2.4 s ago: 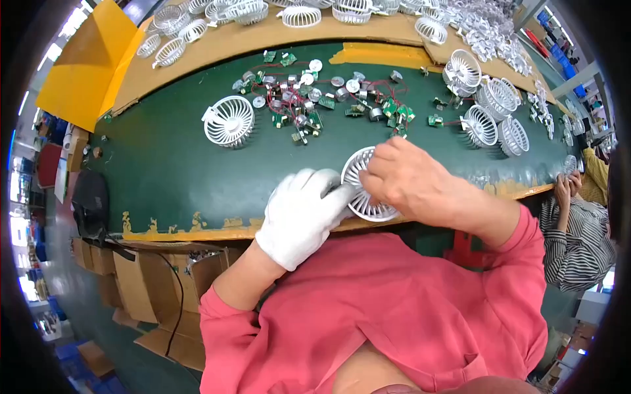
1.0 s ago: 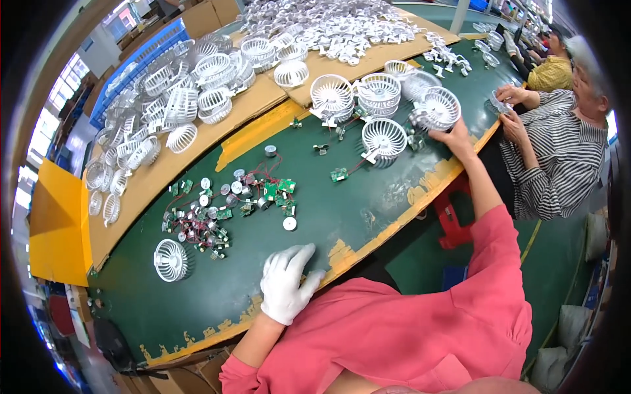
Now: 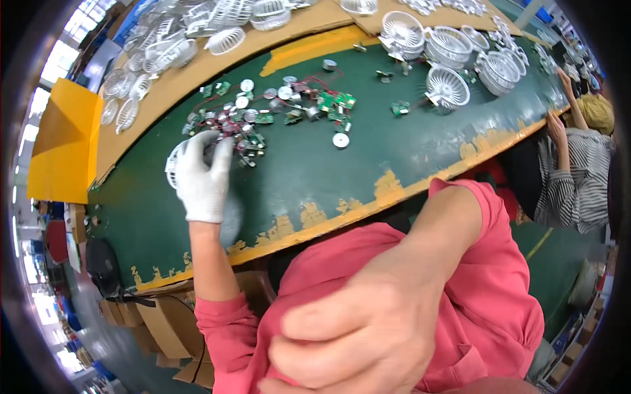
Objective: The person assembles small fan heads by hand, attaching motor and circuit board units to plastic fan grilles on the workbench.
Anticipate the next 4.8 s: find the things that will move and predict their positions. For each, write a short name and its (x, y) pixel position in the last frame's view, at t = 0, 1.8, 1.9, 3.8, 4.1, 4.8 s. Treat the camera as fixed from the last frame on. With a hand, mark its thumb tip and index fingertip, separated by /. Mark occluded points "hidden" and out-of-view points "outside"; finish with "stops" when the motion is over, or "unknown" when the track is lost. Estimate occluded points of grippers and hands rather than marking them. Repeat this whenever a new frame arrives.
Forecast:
tangled bunch of motors and circuit boards: (314, 101) (306, 101) (307, 101) (302, 77) (277, 81) (259, 104)
left hand: (229, 142)/(219, 137) (297, 147)/(287, 131) (295, 145)/(285, 129) (275, 100)/(277, 90) (247, 95)/(253, 87) (207, 94)/(226, 80)
right hand: outside (312, 72)/(317, 81) (315, 72)/(317, 81) (353, 41)/(344, 49) (353, 44)/(338, 52) (365, 35)/(355, 36)

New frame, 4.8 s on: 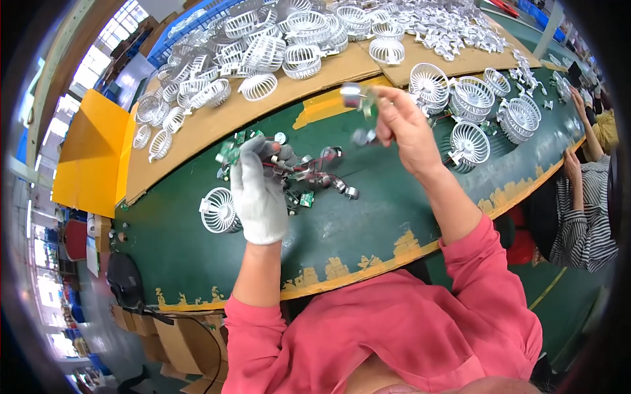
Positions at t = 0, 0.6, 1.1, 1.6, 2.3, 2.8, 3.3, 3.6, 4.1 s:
tangled bunch of motors and circuit boards: (291, 167) (290, 167) (295, 167) (311, 162) (289, 195) (279, 201) stops
motor wired to green circuit board: (361, 110) (403, 134) (404, 135) (411, 134) (397, 127) (316, 231) (314, 248) (312, 248) (318, 257)
white fan grille: (386, 51) (386, 51) (386, 51) (386, 51) (386, 51) (386, 51) (386, 51) (381, 51) (365, 42)
left hand: (241, 155)/(260, 140) (286, 152)/(302, 151) (309, 158)/(316, 158) (329, 145)/(328, 141) (306, 153)/(309, 177) (318, 209)/(329, 194) (290, 206)/(309, 201) (310, 217)/(325, 213) (318, 217)/(329, 209)
right hand: (391, 98)/(382, 97) (404, 82)/(389, 80) (401, 79)/(375, 92) (430, 75)/(395, 82) (427, 80)/(396, 88) (318, 307)/(312, 297) (351, 171)/(339, 148) (376, 52)/(391, 39) (364, 66)/(375, 33)

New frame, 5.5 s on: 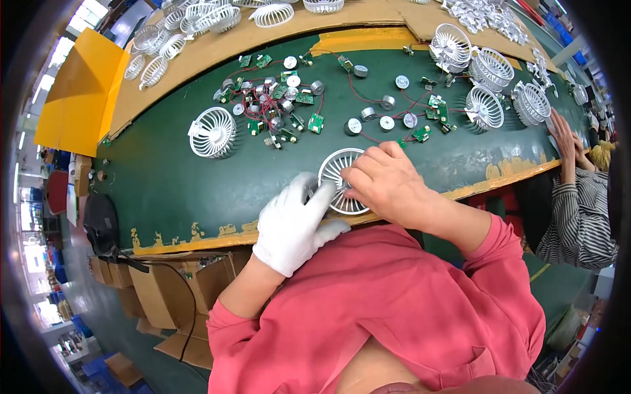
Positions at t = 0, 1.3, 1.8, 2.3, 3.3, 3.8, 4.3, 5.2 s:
motor wired to green circuit board: (335, 185) (341, 167) stops
white fan grille: (347, 181) (353, 186) (347, 172) (348, 164) (339, 171) stops
motor wired to green circuit board: hidden hidden hidden (357, 128) (360, 127) (349, 83) (201, 110) (230, 197)
white fan grille: hidden outside outside (360, 5) (368, 43) (368, 43) (368, 43) (395, 58)
white fan grille: hidden hidden outside (351, 17) (358, 56) stops
white fan grille: hidden hidden hidden (348, 23) (357, 64) stops
left hand: (333, 218)/(333, 189) (324, 218)/(322, 188) (328, 214)/(329, 184) (322, 200)/(322, 176) (354, 134)/(340, 121) (353, 89)/(347, 80) (192, 110)/(188, 96) (240, 200)/(222, 180)
right hand: (353, 193)/(347, 176) outside outside outside (418, 98)/(413, 96) (421, 61)/(421, 66) (403, 55)/(412, 60) (382, 38)/(380, 29)

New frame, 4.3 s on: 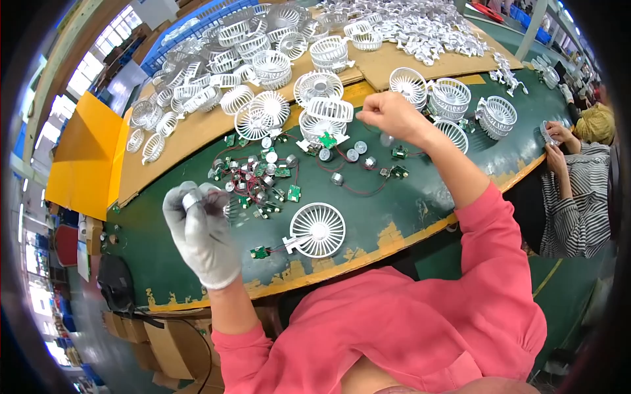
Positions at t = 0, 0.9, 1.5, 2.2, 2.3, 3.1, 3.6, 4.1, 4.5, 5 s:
motor wired to green circuit board: (197, 202) (227, 262) (294, 268) (306, 232) (306, 232) (308, 234) (308, 235) (311, 230) stops
white fan grille: (329, 109) (350, 122) (310, 227) (315, 226) stops
motor wired to green circuit board: (328, 141) (328, 141) (328, 141) (328, 141) (328, 141) (328, 141) (328, 141) (328, 141) (363, 136) (296, 276)
left hand: (191, 200)/(186, 189) (236, 263)/(221, 249) (297, 270)/(295, 257) (303, 255)/(298, 239) (303, 254)/(299, 238) (302, 257)/(302, 242) (301, 261)/(302, 246) (293, 262)/(289, 240) (313, 278)/(311, 262) (268, 237)/(285, 216)
right hand: (359, 115)/(370, 117) (335, 107)/(334, 97) (310, 259)/(294, 235) (328, 234)/(322, 224) (326, 233)/(323, 223) (326, 240)/(310, 232) (337, 265)/(314, 237) (357, 206)/(350, 178) (352, 112)/(347, 120) (316, 302)/(307, 294)

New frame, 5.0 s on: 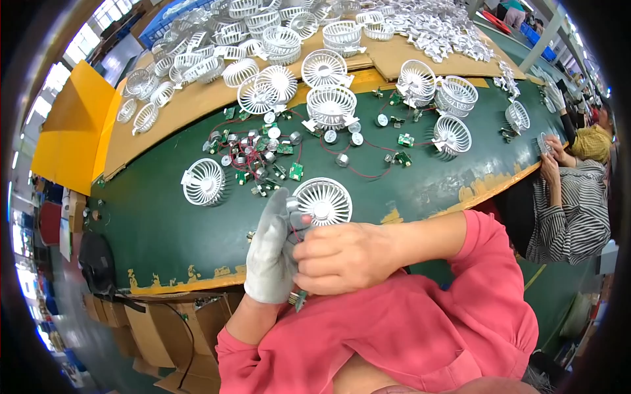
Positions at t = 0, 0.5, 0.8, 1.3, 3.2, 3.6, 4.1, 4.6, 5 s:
white fan grille: (321, 207) (321, 207) (321, 207) (321, 207) (320, 209) (399, 212) (468, 128) (507, 112) (493, 93)
white fan grille: (321, 203) (321, 203) (321, 203) (321, 203) (320, 207) (400, 209) (470, 125) (508, 109) (494, 89)
motor wired to green circuit board: (297, 258) (247, 239) (243, 254) (249, 260) (315, 207) (391, 210) (466, 123) hidden hidden
white fan grille: (331, 103) (331, 103) (329, 104) (311, 140) (320, 203) (402, 205) (473, 121) (509, 107) (495, 84)
white fan grille with fitted motor: (452, 135) (452, 135) (452, 135) (452, 135) (452, 135) (452, 135) (456, 138) (503, 116) (491, 100)
left hand: (270, 213)/(286, 193) (234, 240)/(240, 223) (231, 259)/(240, 242) (253, 263)/(232, 248) (309, 240)/(286, 185) (359, 256)/(343, 197) (340, 238)/(342, 213) (350, 225)/(351, 196) (335, 172)/(338, 155)
right hand: (319, 286)/(309, 278) (370, 103)/(352, 88) (355, 102)/(347, 97) (339, 163)/(337, 150) (332, 252)/(348, 168) (392, 244)/(410, 180) (455, 146)/(477, 118) (497, 125)/(509, 120) (493, 116)/(503, 109)

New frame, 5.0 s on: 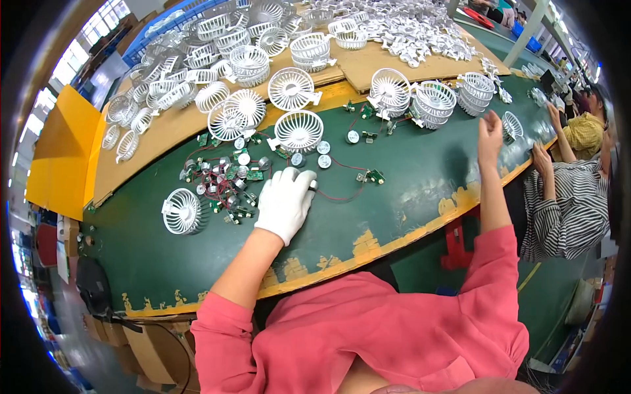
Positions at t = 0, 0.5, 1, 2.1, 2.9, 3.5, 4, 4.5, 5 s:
motor wired to green circuit board: (312, 184) (223, 233) (272, 265) (308, 244) (263, 258) stops
white fan grille: (299, 130) (298, 128) (318, 241) stops
motor wired to green circuit board: (297, 159) (297, 159) (297, 159) (297, 159) (308, 151) (211, 161) (176, 208) (171, 126) (278, 152)
white fan grille: (291, 89) (291, 89) (291, 89) (291, 89) (291, 89) (297, 86) (294, 155) (310, 238) (313, 239)
left hand: (309, 194)/(311, 176) (230, 236)/(215, 219) (277, 266)/(271, 245) (301, 266)/(296, 252) (326, 166)/(326, 153) (203, 173)/(206, 156) (162, 235)/(155, 201) (140, 167)/(149, 129) (264, 157)/(276, 149)
right hand: (479, 119)/(489, 111) (308, 147)/(308, 135) (321, 279)/(319, 266) (320, 252)/(321, 241) (329, 231)/(322, 218) (317, 84)/(307, 78) (309, 191)/(312, 178) (313, 275)/(312, 251) (327, 190)/(328, 183)

